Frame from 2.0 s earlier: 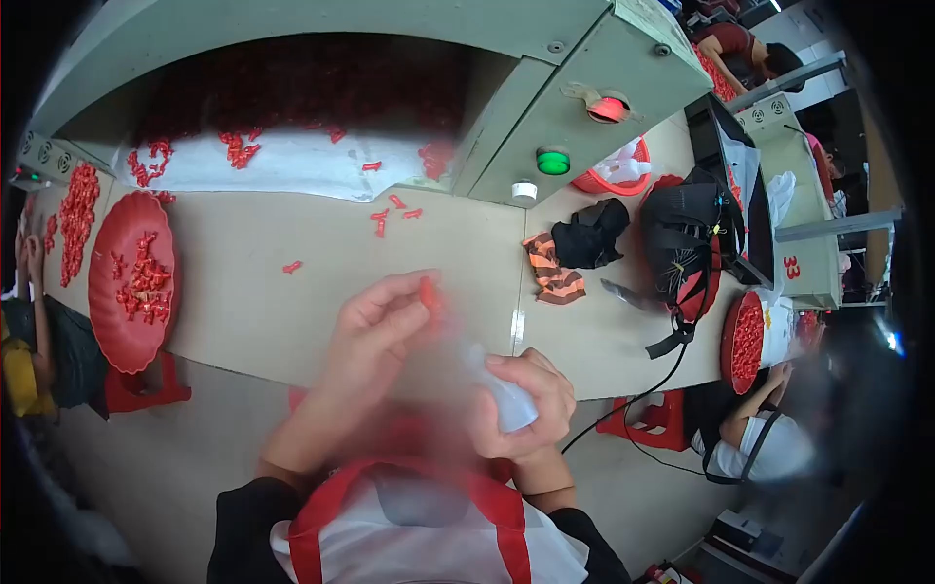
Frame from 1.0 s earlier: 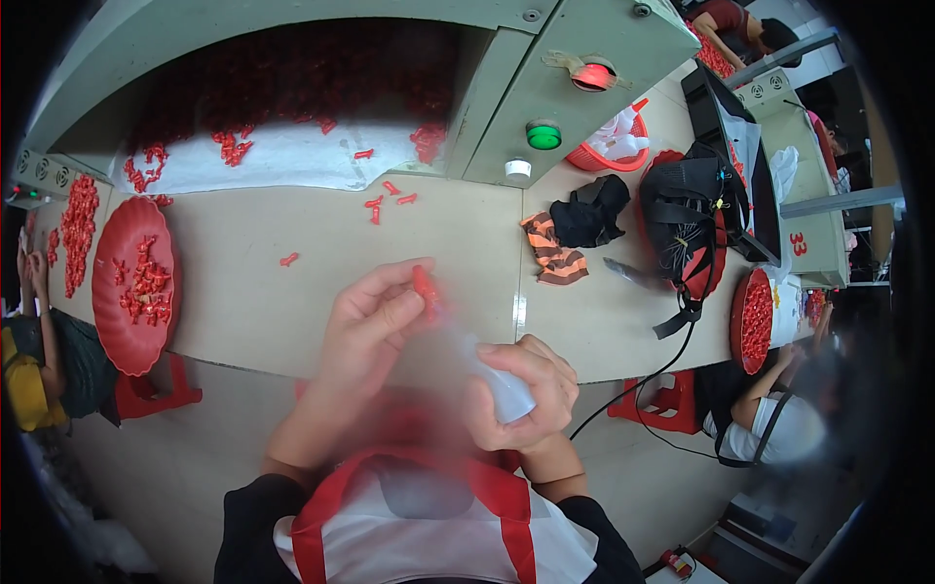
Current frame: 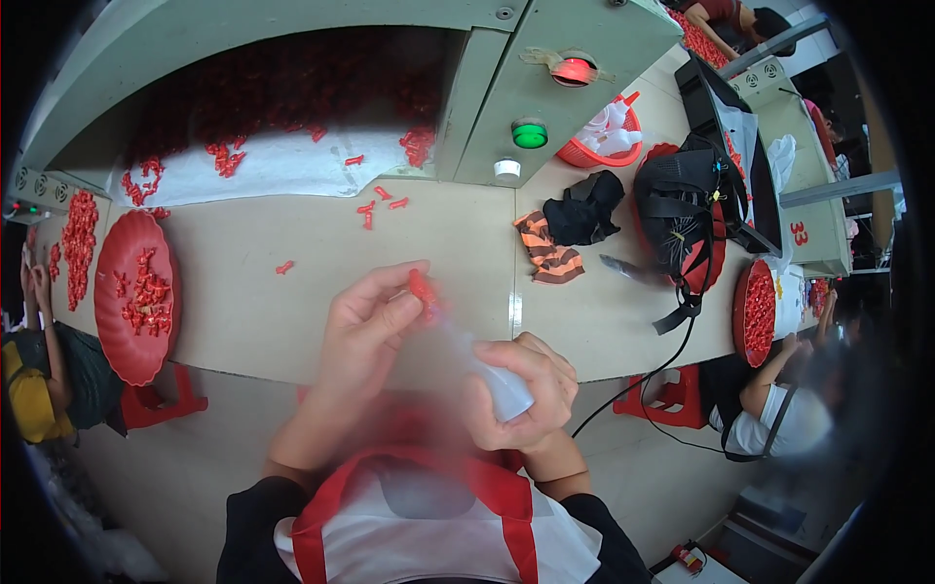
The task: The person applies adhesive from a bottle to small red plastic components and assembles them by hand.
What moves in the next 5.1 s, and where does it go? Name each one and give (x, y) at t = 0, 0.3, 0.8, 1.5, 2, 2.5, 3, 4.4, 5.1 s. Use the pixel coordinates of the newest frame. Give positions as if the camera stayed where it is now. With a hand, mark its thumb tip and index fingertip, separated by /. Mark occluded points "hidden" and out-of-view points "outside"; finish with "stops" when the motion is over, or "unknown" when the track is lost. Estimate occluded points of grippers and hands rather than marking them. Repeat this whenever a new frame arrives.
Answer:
white glue bottle with purple nozzle: (500, 387) (493, 373) (406, 221) (499, 308) (483, 370) (498, 340) (494, 334) (497, 285) (502, 280)
red plastic figurine: (411, 291) (408, 290) (331, 304) (401, 307) (426, 305) (422, 309) (417, 314) (420, 309) (409, 295)
small red plastic limb piece: (368, 220) (368, 220) (368, 220) (425, 303) (444, 316) (434, 314) (428, 319) hidden hidden
right hand: (467, 370)/(484, 346) (459, 363)/(473, 336) (387, 244)/(393, 218) (445, 317)/(435, 301) (451, 334)/(457, 323) (448, 323)/(452, 315) (445, 329)/(449, 317) (449, 303)/(451, 297) (462, 283)/(463, 277)

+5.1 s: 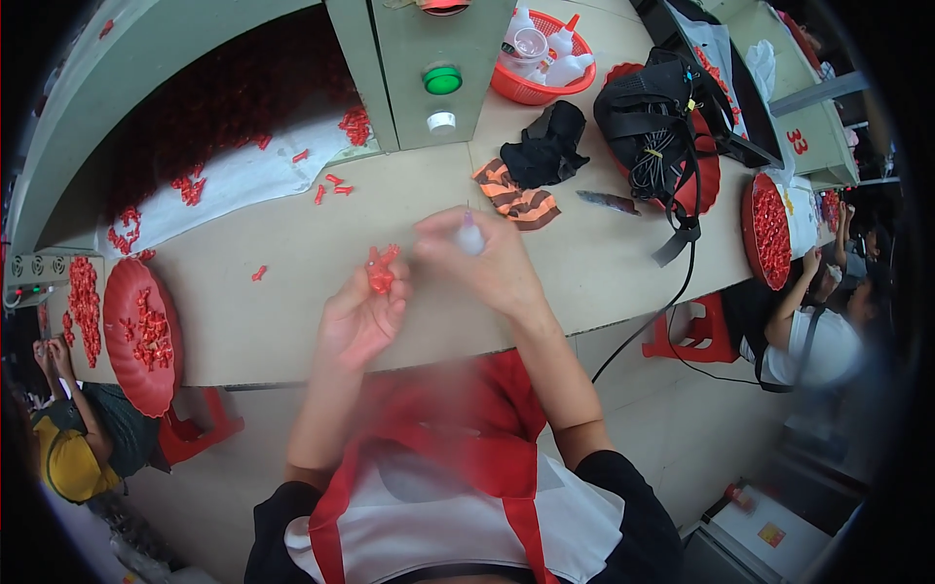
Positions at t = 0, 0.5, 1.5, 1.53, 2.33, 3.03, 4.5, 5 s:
white glue bottle with purple nozzle: (469, 238) (531, 213) (557, 245) (550, 252) (505, 243) (454, 342) (463, 338) (405, 258)
red plastic figurine: (380, 272) (385, 267) (402, 277) (405, 278) (387, 274) (366, 266) (371, 268) (298, 281)
left hand: (354, 267)/(390, 255) (360, 265)/(398, 248) (404, 291)/(407, 264) (405, 291)/(409, 266) (392, 295)/(389, 256) (376, 287)/(359, 257) (381, 290)/(367, 259) (308, 301)/(296, 277)
right hand: (427, 249)/(428, 242) (516, 204)/(530, 196) (519, 231)/(521, 221) (505, 243)/(508, 232) (468, 259)/(478, 221) (428, 335)/(430, 307) (430, 329)/(432, 304) (395, 268)/(395, 243)

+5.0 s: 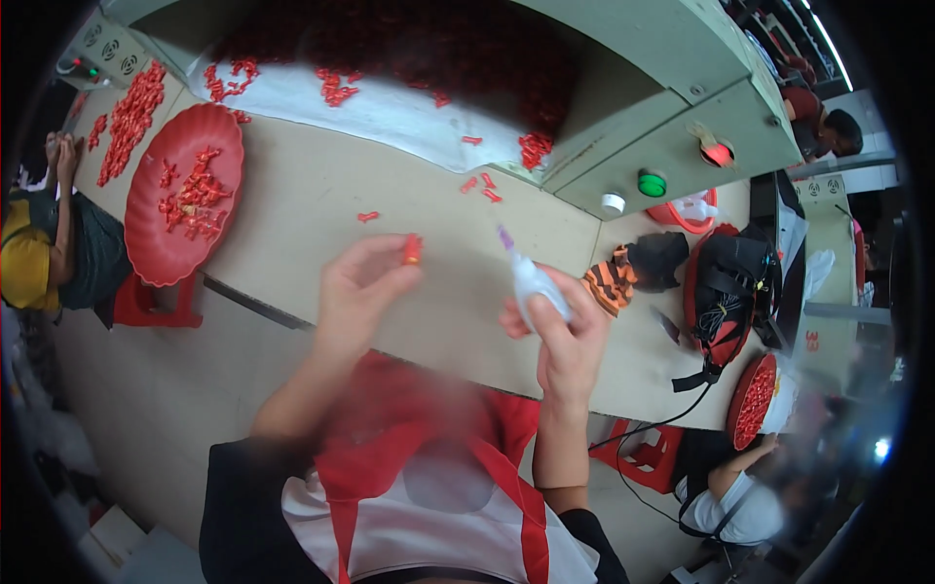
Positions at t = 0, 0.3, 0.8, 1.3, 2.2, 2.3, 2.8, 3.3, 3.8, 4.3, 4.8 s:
white glue bottle with purple nozzle: (538, 291) (374, 217) (526, 269) (573, 330) (560, 331) (562, 328) (553, 311) (529, 315) (549, 315) (547, 282) (595, 316)
red plastic figurine: (412, 250) (297, 259) (408, 257) (482, 294) (492, 301) (493, 302) (495, 313) (484, 316) (495, 327) (474, 268) (435, 263)
small red plastic limb piece: (368, 216) (394, 234) (449, 272) (518, 320) (509, 317) (511, 316) hidden hidden hidden hidden hidden
left hand: (413, 275)/(411, 245) (299, 271)/(297, 244) (406, 282)/(407, 245) (476, 315)/(485, 276) (483, 318)/(501, 286) (485, 319)/(503, 287) (493, 333)/(501, 298) (468, 307)/(493, 304) (502, 307)/(519, 309) (463, 249)/(479, 266) (388, 254)/(442, 238)
right hand: (530, 296)/(530, 272) (379, 228)/(386, 208) (506, 257)/(489, 253) (517, 330)/(523, 314) (506, 331)/(524, 319) (509, 329)/(528, 316) (497, 342)/(526, 291) (480, 330)/(515, 285) (491, 320)/(527, 289) (494, 299)/(519, 250) (544, 321)/(571, 293)

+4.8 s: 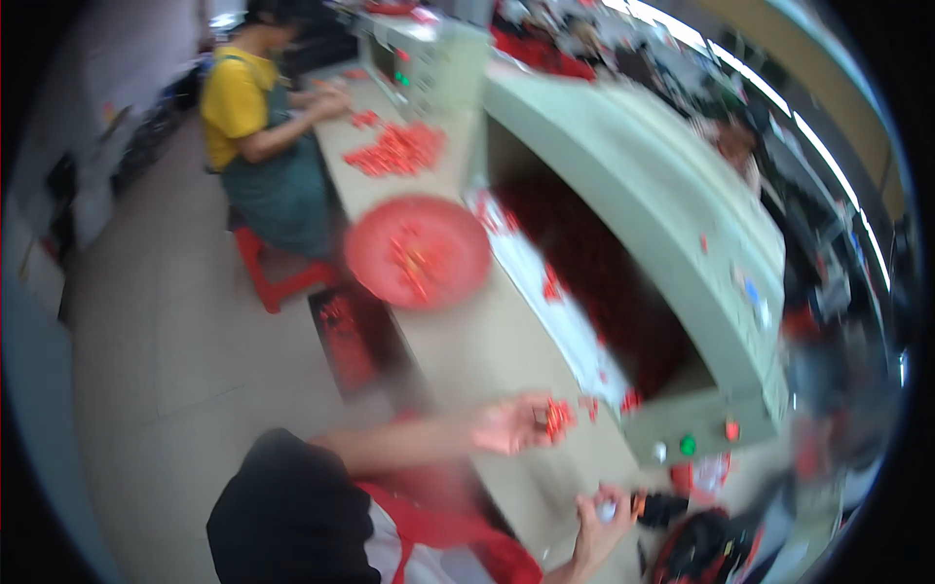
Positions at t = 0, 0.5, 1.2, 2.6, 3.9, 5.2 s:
red plastic figurine: (557, 419) (549, 433) (562, 468) (564, 467) (549, 399) (583, 426)
orange and brown striped cloth: (637, 504) (637, 504) (639, 487) (597, 487) (650, 478) (650, 478)
left hand: (538, 398)/(568, 409) (538, 404)/(563, 425) (537, 493)/(563, 472) (556, 474)/(562, 474) (528, 370)/(546, 377) (580, 413)/(592, 406)
right hand: (573, 498)/(599, 489) (575, 502)/(593, 500) (615, 496)/(624, 499) (601, 494)/(614, 490) (602, 502)/(613, 498) (600, 501)/(625, 494)

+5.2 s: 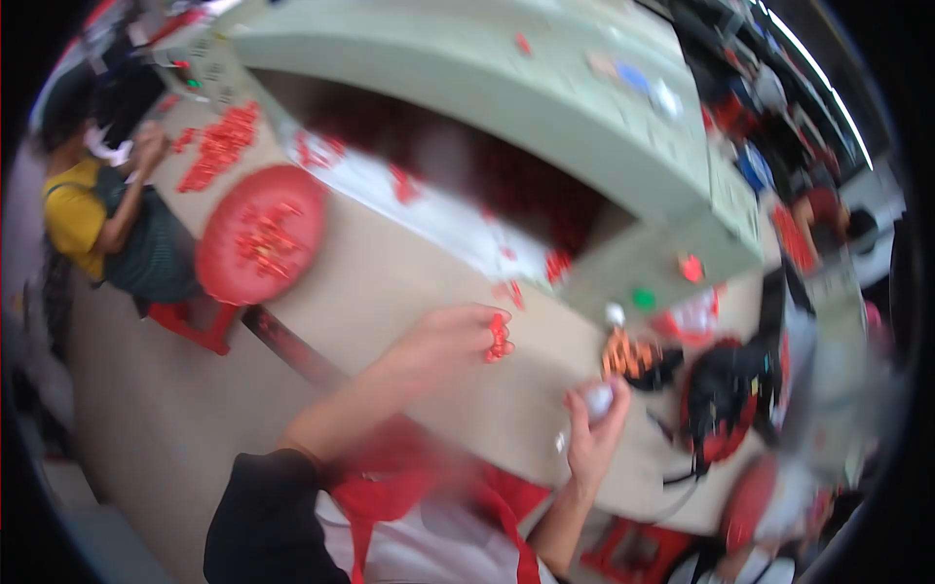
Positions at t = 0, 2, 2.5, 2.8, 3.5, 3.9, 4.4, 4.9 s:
white glue bottle with purple nozzle: (596, 401) (550, 465) (549, 460) (538, 383) (514, 383) (486, 415) (490, 429) (496, 433)
red plastic figurine: (498, 337) (498, 381) (495, 378) (439, 334) (452, 350) (477, 366) (476, 375) (477, 381)
small red plastic limb piece: (511, 299) (511, 299) (511, 299) (511, 299) (482, 352) (490, 380) hidden hidden
left hand: (484, 325)/(500, 307) (485, 377)/(505, 358) (485, 377)/(503, 356) (427, 333)/(440, 308) (441, 349)/(455, 328) (464, 371)/(477, 352) (463, 380)/(479, 365) (465, 387)/(483, 372)
right hand: (576, 401)/(603, 381) (536, 452)/(556, 433) (533, 445)/(555, 425) (526, 380)/(532, 369) (488, 376)/(495, 360) (491, 403)/(501, 389) (492, 409)/(499, 393) (490, 415)/(498, 398)

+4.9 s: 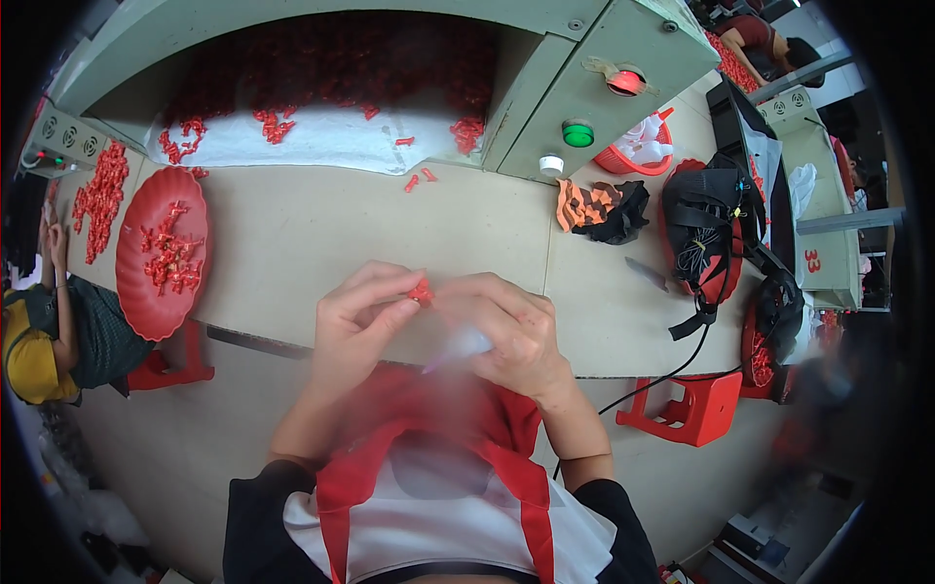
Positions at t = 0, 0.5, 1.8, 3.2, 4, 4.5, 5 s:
white glue bottle with purple nozzle: (465, 345) (495, 305) (570, 226) (486, 321) (562, 311) (517, 364) (516, 366)
red plastic figurine: (421, 293) (423, 315) (421, 281) hidden (440, 272) (427, 272) (425, 276)
orange and brown striped cloth: (586, 203) (586, 203) (588, 198) (474, 251) (547, 244) stops
left hand: (411, 305)/(424, 280) (409, 311)/(437, 294) (398, 279)/(435, 265) (430, 294)/(438, 275) (448, 294)/(444, 259) (433, 293)/(427, 261) (431, 297)/(424, 263)
right hand: (452, 326)/(449, 305) (456, 323)/(448, 314) (558, 222)/(572, 213) (456, 313)/(467, 279) (537, 323)/(566, 285) (492, 354)/(513, 323) (496, 356)/(509, 327)

